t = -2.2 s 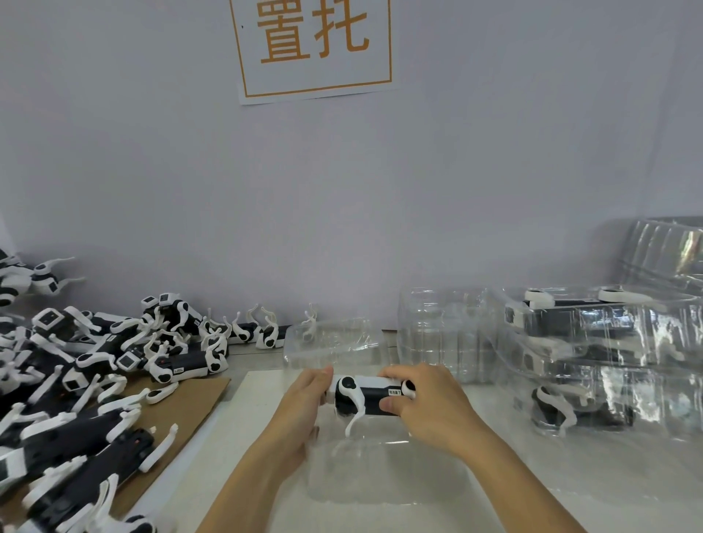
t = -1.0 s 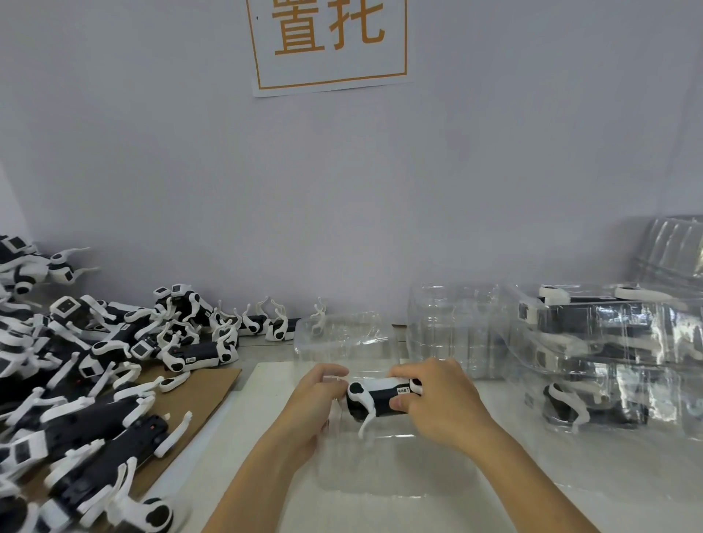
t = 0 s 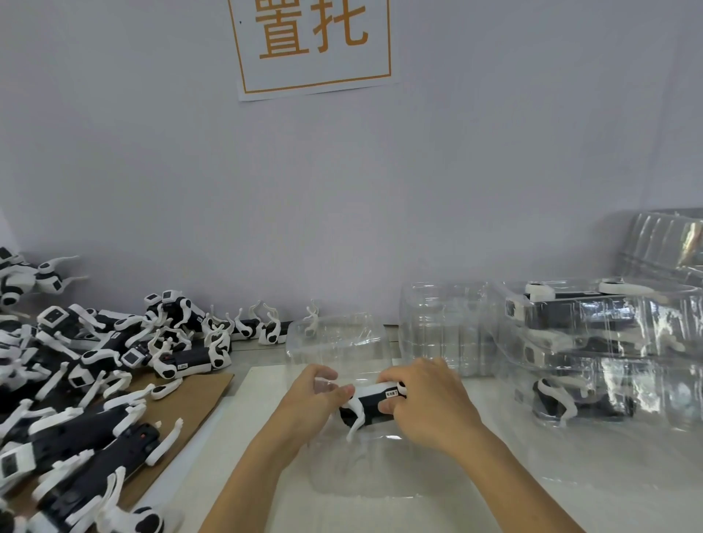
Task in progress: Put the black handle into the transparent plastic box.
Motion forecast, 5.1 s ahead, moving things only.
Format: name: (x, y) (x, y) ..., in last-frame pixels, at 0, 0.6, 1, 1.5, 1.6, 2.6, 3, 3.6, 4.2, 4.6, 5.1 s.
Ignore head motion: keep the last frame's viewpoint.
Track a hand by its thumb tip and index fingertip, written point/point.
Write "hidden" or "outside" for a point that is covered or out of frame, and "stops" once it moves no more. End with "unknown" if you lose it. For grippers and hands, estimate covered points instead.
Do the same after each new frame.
transparent plastic box: (380, 433) (383, 432) (380, 428) (378, 424) (378, 424) (382, 422) stops
left hand: (349, 381)/(339, 373) (347, 381)/(334, 373) (352, 384)/(335, 372) (359, 382)/(334, 369) (358, 382)/(333, 369) (325, 365)/(334, 371) (318, 366)/(335, 362) (319, 380)/(336, 369) (333, 378)/(338, 368) (332, 383)/(337, 368) (327, 379)/(337, 369)
right hand: (377, 388)/(371, 372) (396, 383)/(399, 361) (418, 387)/(425, 382) (433, 391)/(434, 396) (431, 390)/(434, 397) (360, 389)/(352, 410) (343, 391)/(340, 372) (361, 387)/(344, 376) (365, 389)/(352, 393) (410, 377)/(414, 381) (352, 380)/(351, 425)

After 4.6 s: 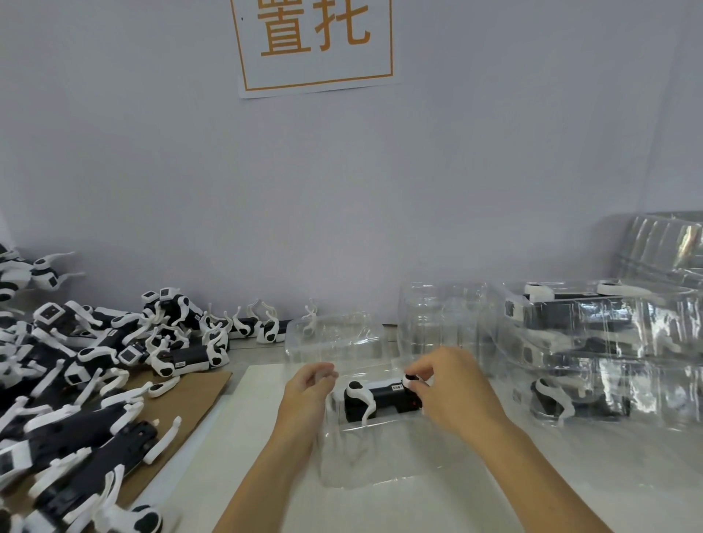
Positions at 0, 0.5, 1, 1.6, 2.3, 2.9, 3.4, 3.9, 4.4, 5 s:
black handle with white legs: (381, 400) (380, 400) (383, 401) (382, 382) (345, 298) (318, 281) (337, 288) (365, 307) (382, 313) (358, 373)
transparent plastic box: (386, 421) (385, 421) (385, 421) (380, 392) (349, 297) (311, 289) (330, 294) (357, 310) (373, 317) (352, 374)
left hand: (332, 382)/(336, 367) (326, 378)/(336, 368) (361, 359)/(359, 333) (397, 415)/(380, 354) (371, 333)/(346, 281) (269, 284)/(338, 294) (291, 287)/(356, 299) (320, 293)/(369, 308) (339, 302)/(381, 315) (374, 392)/(358, 353)
right hand: (409, 377)/(413, 381) (352, 378)/(352, 423) (390, 334)/(380, 351) (426, 310)/(407, 299) (455, 295)/(444, 272) (353, 330)/(345, 309) (362, 329)/(360, 322) (388, 303)/(385, 291) (404, 287)/(407, 265) (457, 289)/(439, 285)

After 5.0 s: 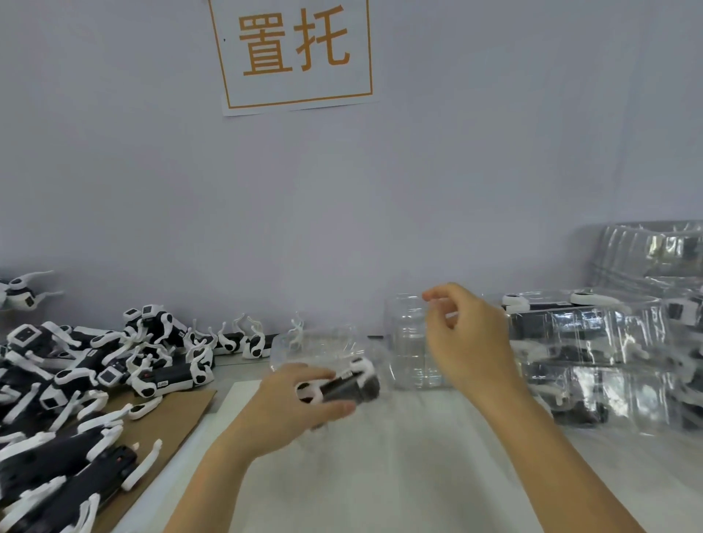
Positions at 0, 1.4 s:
black handle with white legs: (341, 388) (487, 401)
transparent plastic box: (335, 390) (475, 405)
left hand: (357, 407)/(342, 367) (303, 408)/(321, 401)
right hand: (437, 302)/(420, 299) (412, 413)/(402, 400)

